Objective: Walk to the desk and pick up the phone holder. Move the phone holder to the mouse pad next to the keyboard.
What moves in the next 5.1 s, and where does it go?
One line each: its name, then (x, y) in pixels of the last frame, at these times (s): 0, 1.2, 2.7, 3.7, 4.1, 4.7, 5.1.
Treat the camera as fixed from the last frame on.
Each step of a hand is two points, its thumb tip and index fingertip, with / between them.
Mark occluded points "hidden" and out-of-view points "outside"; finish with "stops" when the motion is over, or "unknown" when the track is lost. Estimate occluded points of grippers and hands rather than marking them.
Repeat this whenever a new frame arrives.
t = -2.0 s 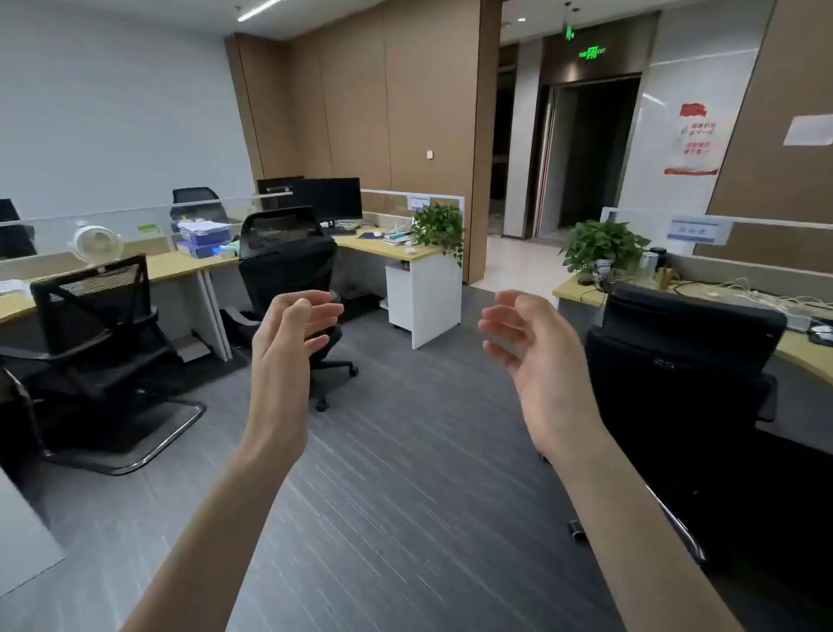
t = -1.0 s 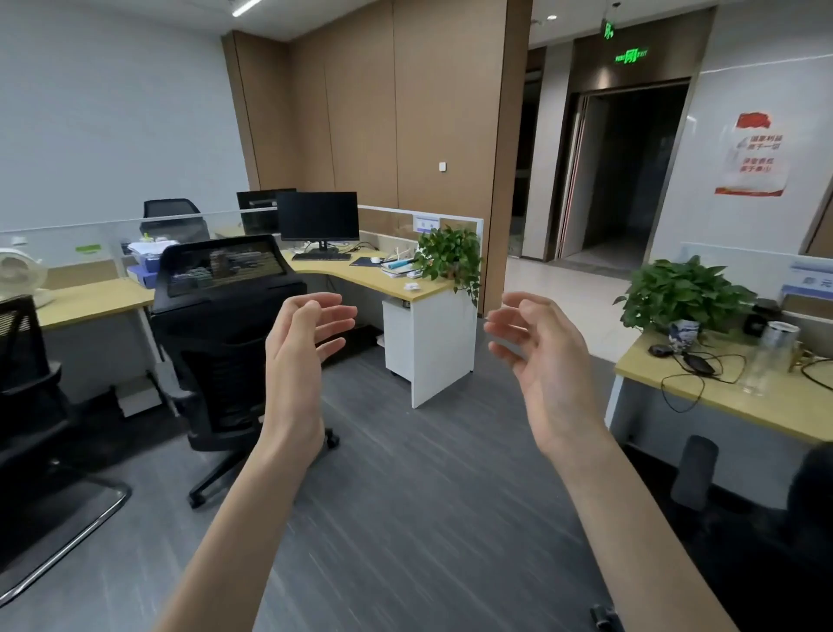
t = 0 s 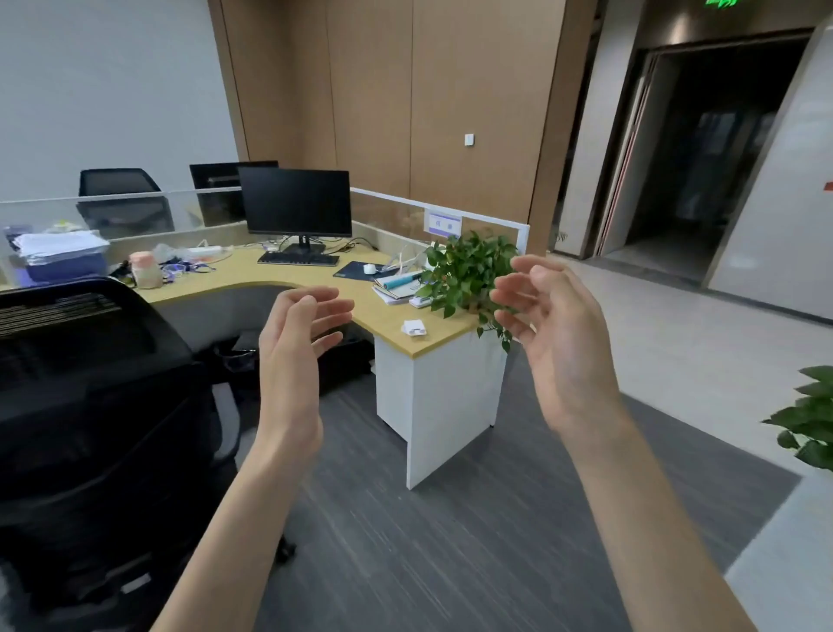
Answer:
white folding phone holder: (414, 328) (414, 328) (386, 264) (304, 218) (306, 212) (336, 232) (349, 254)
left hand: (310, 301)/(343, 292) (379, 261)/(387, 258) (377, 254)/(385, 252) (295, 211)/(303, 207) (300, 204)/(306, 203) (332, 222)/(337, 225) (344, 243)/(350, 244)
right hand: (527, 269)/(511, 259) (431, 251)/(426, 247) (393, 259)/(385, 253) (313, 215)/(310, 213) (315, 209)/(311, 207) (342, 227)/(341, 226) (355, 250)/(354, 249)

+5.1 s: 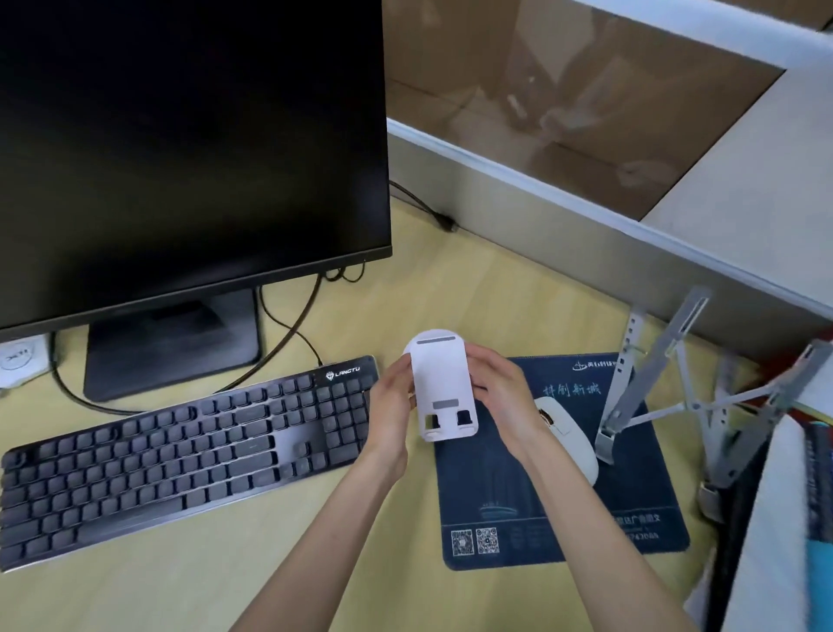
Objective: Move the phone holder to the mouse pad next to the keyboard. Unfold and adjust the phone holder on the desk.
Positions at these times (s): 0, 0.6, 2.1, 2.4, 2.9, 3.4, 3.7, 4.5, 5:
white folding phone holder: (441, 386) (440, 392) (438, 394) (438, 387) (439, 376) (442, 372) (442, 370) (442, 367) (443, 355)
left hand: (419, 362)/(445, 353) (415, 365)/(417, 346) (408, 429)/(401, 408) (413, 430)/(405, 406) (413, 418)/(410, 399) (430, 403)/(428, 383) (430, 405)/(431, 378) (430, 405)/(430, 379) (433, 412)/(445, 393)
right hand: (468, 367)/(450, 349) (451, 376)/(447, 362) (459, 375)/(458, 384) (457, 369)/(449, 376) (455, 357)/(446, 363) (449, 359)/(439, 351) (453, 356)/(448, 347) (444, 363)/(428, 369) (442, 349)/(435, 356)

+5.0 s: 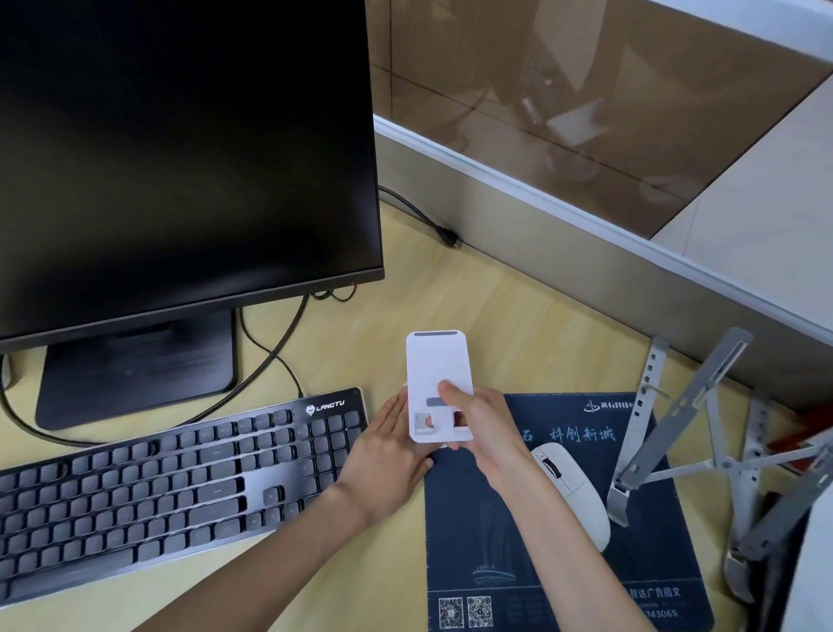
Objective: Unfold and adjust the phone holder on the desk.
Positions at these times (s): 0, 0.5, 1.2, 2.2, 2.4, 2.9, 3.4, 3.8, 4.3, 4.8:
white folding phone holder: (439, 387) (439, 378) (443, 383) (443, 375) (445, 367) (440, 359) (446, 370) (442, 362) (443, 360) (441, 377)
left hand: (424, 455)/(439, 431) (433, 458)/(445, 423) (432, 460)/(443, 430) (449, 459)/(462, 409) (454, 464)/(464, 408) (458, 468)/(465, 408) (456, 467)/(463, 408) (426, 446)/(449, 432) (424, 428)/(438, 383) (423, 438)/(434, 404)
right hand: (436, 387)/(428, 396) (445, 385)/(427, 381) (445, 404)/(438, 380) (452, 380)/(437, 392) (455, 372)/(438, 383) (452, 365)/(433, 370) (455, 379)/(435, 371) (482, 373)/(461, 367) (447, 422)/(431, 378) (444, 437)/(427, 397)

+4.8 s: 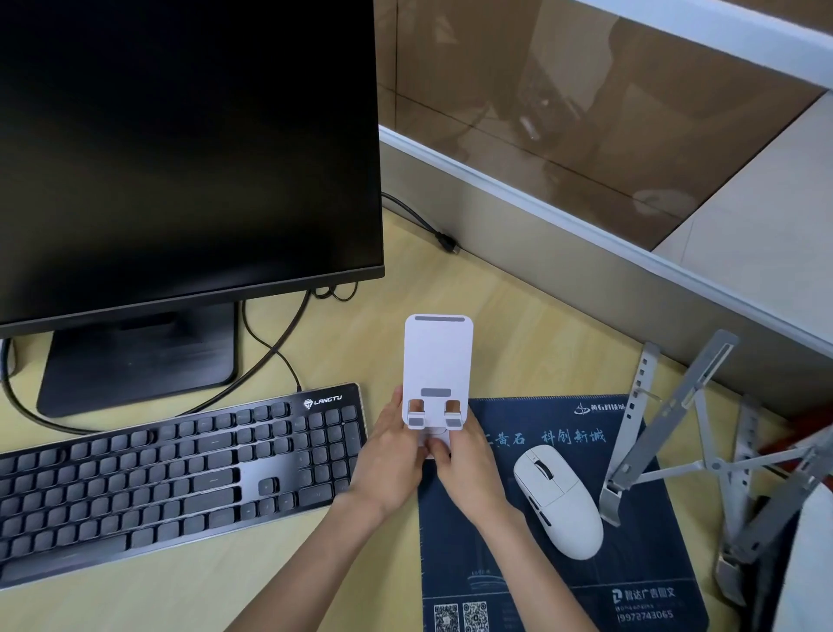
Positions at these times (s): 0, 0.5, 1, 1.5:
left hand: (418, 435)/(430, 402) (417, 442)/(433, 417) (418, 445)/(436, 413) (423, 451)/(417, 395)

